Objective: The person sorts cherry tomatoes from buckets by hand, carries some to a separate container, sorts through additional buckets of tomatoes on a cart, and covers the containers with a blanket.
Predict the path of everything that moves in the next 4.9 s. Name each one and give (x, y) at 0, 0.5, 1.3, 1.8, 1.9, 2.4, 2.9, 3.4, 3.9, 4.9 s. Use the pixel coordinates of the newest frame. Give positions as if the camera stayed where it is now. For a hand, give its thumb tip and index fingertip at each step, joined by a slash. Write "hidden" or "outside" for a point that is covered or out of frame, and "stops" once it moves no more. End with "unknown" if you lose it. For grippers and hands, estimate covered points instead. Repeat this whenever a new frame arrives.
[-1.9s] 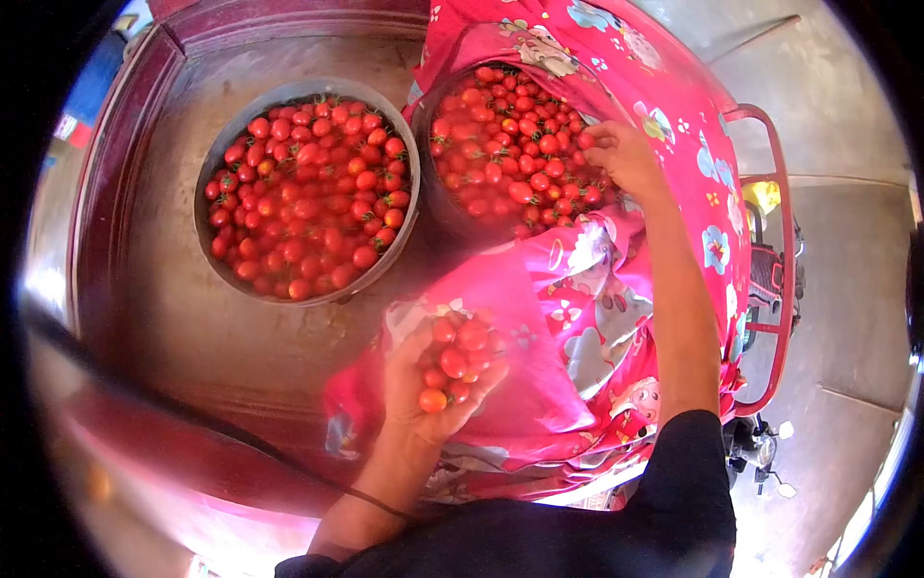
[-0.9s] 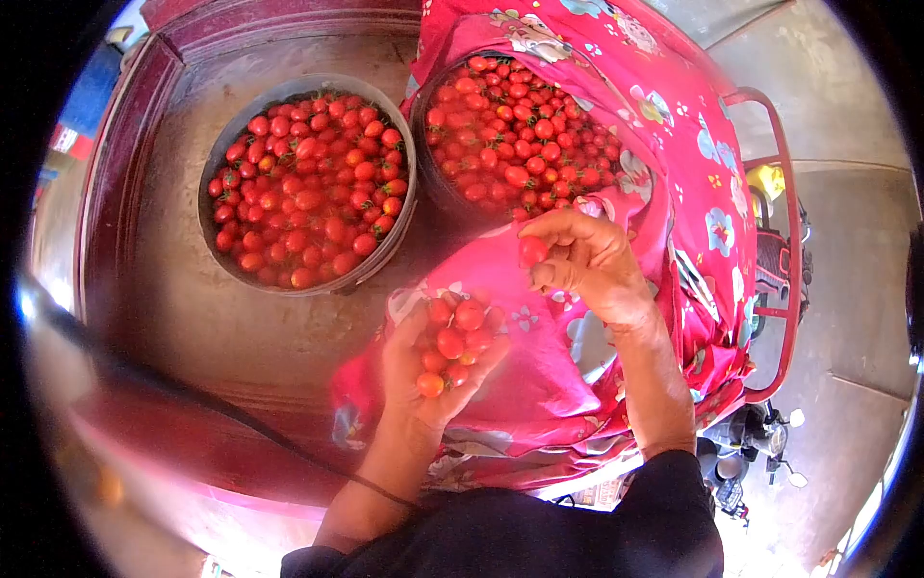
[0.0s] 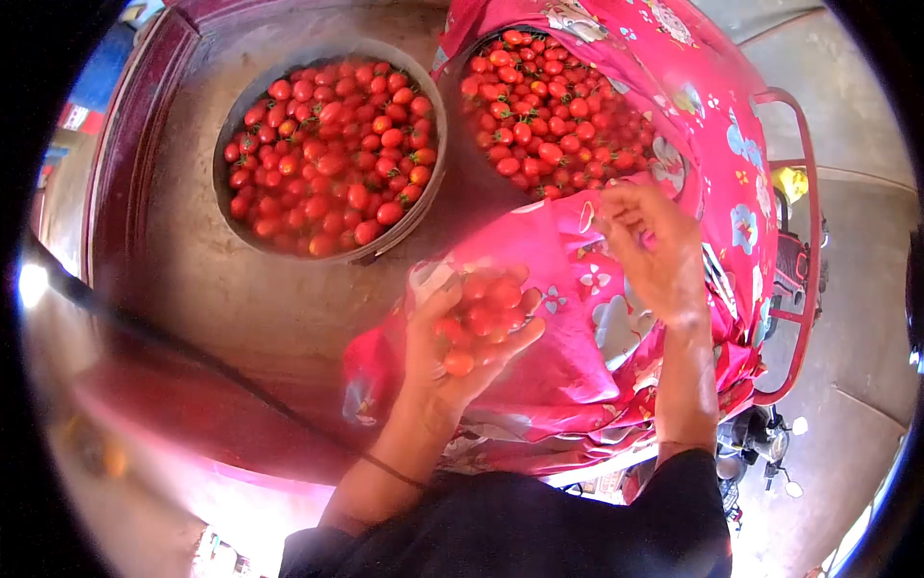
right hand: (596, 229)/(601, 203) (628, 139)/(638, 133) (578, 89)/(611, 100) (560, 94)/(597, 97) (556, 97)/(597, 99) (554, 99)/(596, 98) (550, 104)/(586, 100) (552, 109)/(571, 86) (506, 112)/(525, 68) (560, 146)/(579, 112)

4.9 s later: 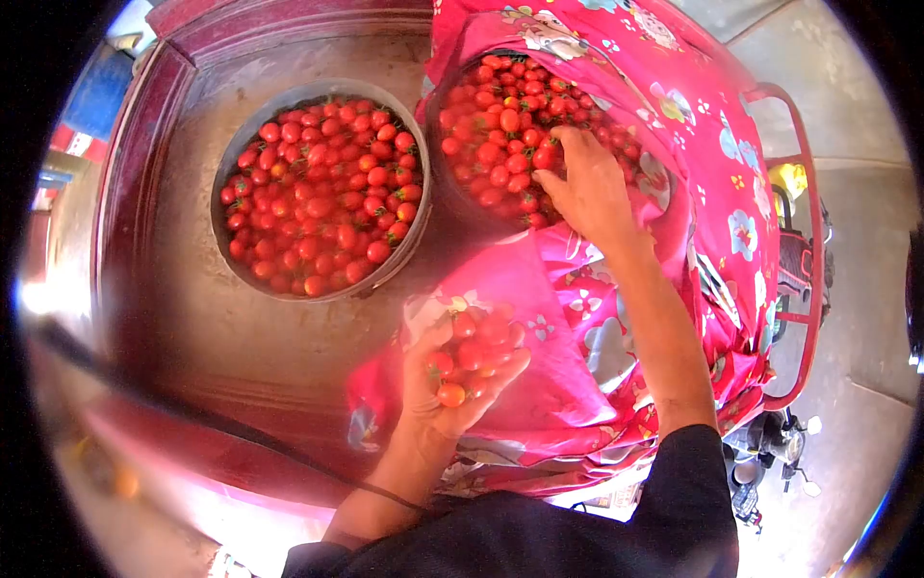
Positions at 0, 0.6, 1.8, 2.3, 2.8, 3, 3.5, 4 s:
red cherry tomato: hidden (532, 82) (523, 239) (486, 323) hidden hidden hidden hidden
left hand: (444, 321)/(483, 307) (437, 318)/(477, 306) (424, 317)/(455, 300) (433, 320)/(460, 311) (434, 318)/(469, 305) stops
right hand: (542, 172)/(559, 135) (525, 94)/(530, 67) (529, 239)/(518, 224) (486, 377)/(491, 354) (542, 197)/(541, 173) (466, 171)/(458, 145) (583, 116)/(581, 113) (616, 141)/(623, 112)

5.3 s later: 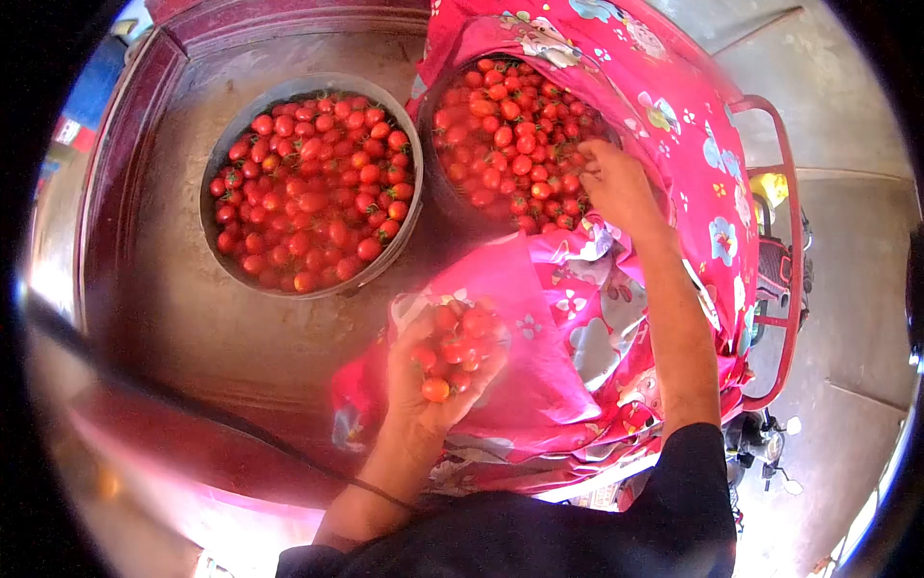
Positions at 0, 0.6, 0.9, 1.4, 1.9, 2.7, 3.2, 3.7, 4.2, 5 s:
handful of cherry tomatoes: (453, 347) (451, 348) (458, 348) (457, 351) (446, 346) (455, 355) (436, 346) stops
pink floral blanket: (635, 286) (635, 286) (635, 286) (643, 288) (643, 285) (685, 304) (663, 277) (638, 269) (636, 257) (654, 256)
left hand: (433, 308)/(460, 307) (424, 311)/(457, 302) (429, 311)/(464, 301) (425, 318)/(464, 302) (412, 313)/(446, 303) (418, 320)/(459, 306) (404, 315)/(442, 296) (399, 313)/(454, 299) (412, 310)/(442, 305) (409, 314)/(460, 299)
right hand: (585, 177)/(583, 152) (550, 141)/(553, 119) (519, 130)/(522, 100) (634, 154)/(650, 129) (616, 174)/(629, 170) (771, 334)/(752, 286) (712, 252)/(730, 241) (470, 52)/(480, 46) outside (829, 154)/(823, 161)

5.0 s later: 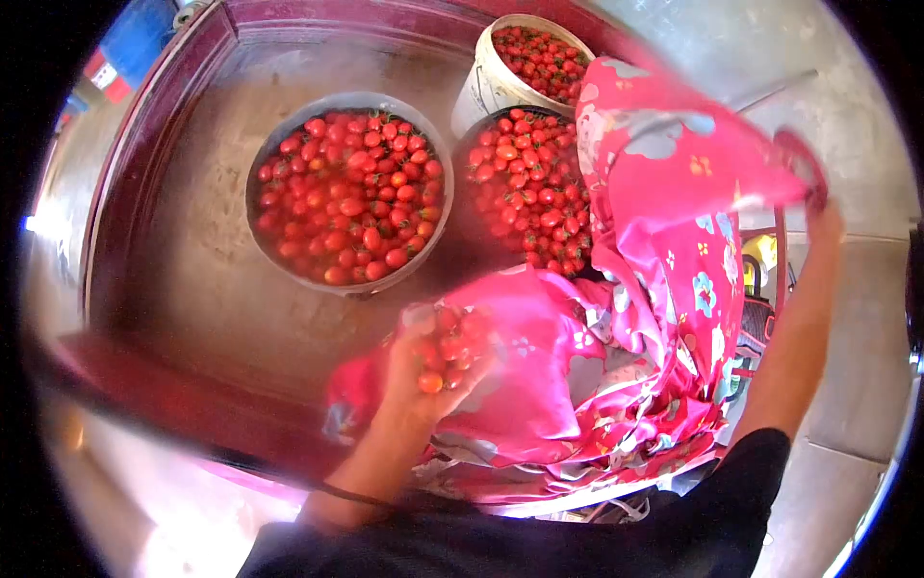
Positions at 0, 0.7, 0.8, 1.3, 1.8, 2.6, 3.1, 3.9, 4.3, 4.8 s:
handful of cherry tomatoes: (449, 347) (443, 343) (441, 341) (450, 343) (442, 343) (462, 356) (468, 372) (657, 364) (676, 337) (686, 356)
pink floral blanket: (642, 303) (640, 320) (650, 312) (660, 314) (662, 321) (654, 369) (658, 398) (692, 361) (681, 325) (694, 332)
left hand: (428, 315)/(472, 310) (418, 312)/(449, 303) (416, 311)/(446, 302) (427, 305)/(461, 305) (414, 305)/(445, 305) (439, 323)/(465, 318) (451, 338)/(482, 332) (652, 338)/(664, 338) (672, 312)/(682, 308) (677, 336)/(688, 333)
right hand: (816, 216)/(810, 223) (633, 227)/(646, 223) (678, 233)/(681, 230) (697, 234)/(720, 219) (704, 279)/(712, 272) (660, 329)/(667, 334) (674, 367)/(684, 372) (698, 267)/(697, 247) (731, 253)/(733, 243) (697, 272)/(705, 247)

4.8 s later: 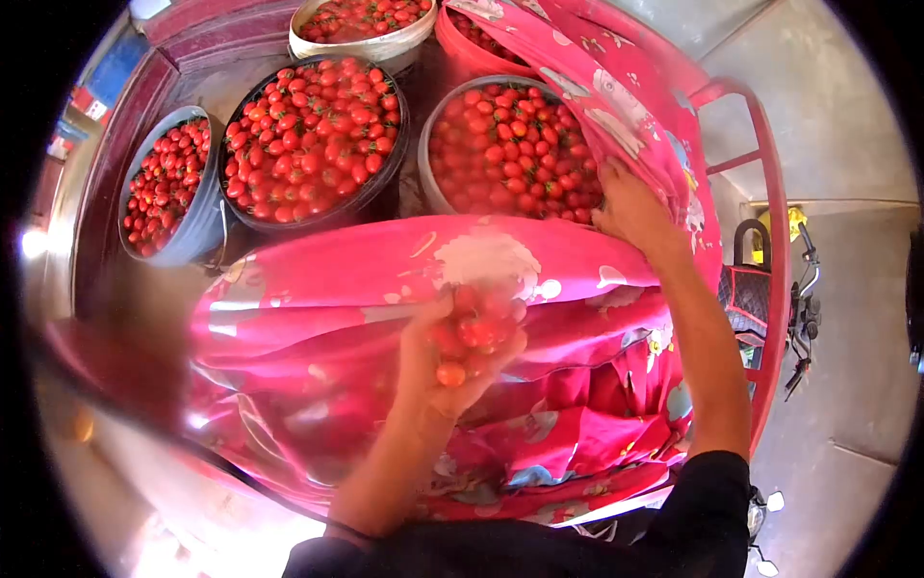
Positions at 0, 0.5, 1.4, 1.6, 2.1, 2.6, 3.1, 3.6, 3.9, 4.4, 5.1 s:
handful of cherry tomatoes: (471, 332) (507, 346) (502, 351) stops
left hand: (438, 292)/(472, 287) (483, 310)/(520, 302) (467, 317)/(507, 311) stops
right hand: (596, 207)/(606, 167) (595, 229)/(598, 204) (631, 211)/(638, 182) (628, 202)/(629, 176) (600, 185)/(600, 173) (596, 194)/(594, 192) (597, 195)/(598, 188) (598, 208)/(599, 201) (597, 197)/(594, 183) (549, 145)/(554, 127) (505, 163)/(517, 144)

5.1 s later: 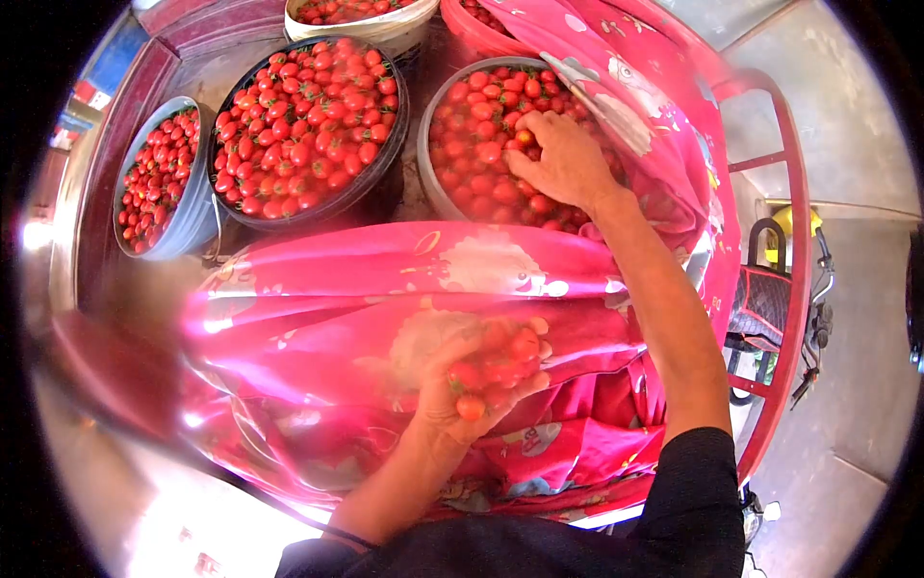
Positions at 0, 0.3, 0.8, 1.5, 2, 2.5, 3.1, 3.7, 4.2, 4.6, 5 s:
red cherry tomato: hidden hidden hidden hidden hidden hidden hidden (560, 156) (369, 105) hidden hidden
left hand: (469, 329)/(511, 324) (454, 324)/(498, 318) (458, 321)/(500, 318) (464, 328)/(503, 322) (457, 326)/(509, 318) (466, 328)/(510, 321) (473, 325)/(515, 323) (461, 324)/(510, 321) (455, 322)/(505, 312) (450, 318)/(500, 313) (459, 323)/(505, 319)
right hand: (514, 154)/(527, 133) (564, 183)/(558, 153) (586, 140)/(588, 116) (563, 142)/(564, 130) (634, 155)/(624, 136) (621, 183)/(613, 146) (580, 213)/(591, 178) (559, 170)/(547, 139) (370, 109)/(363, 98) (441, 77)/(447, 66) (543, 161)/(547, 138)

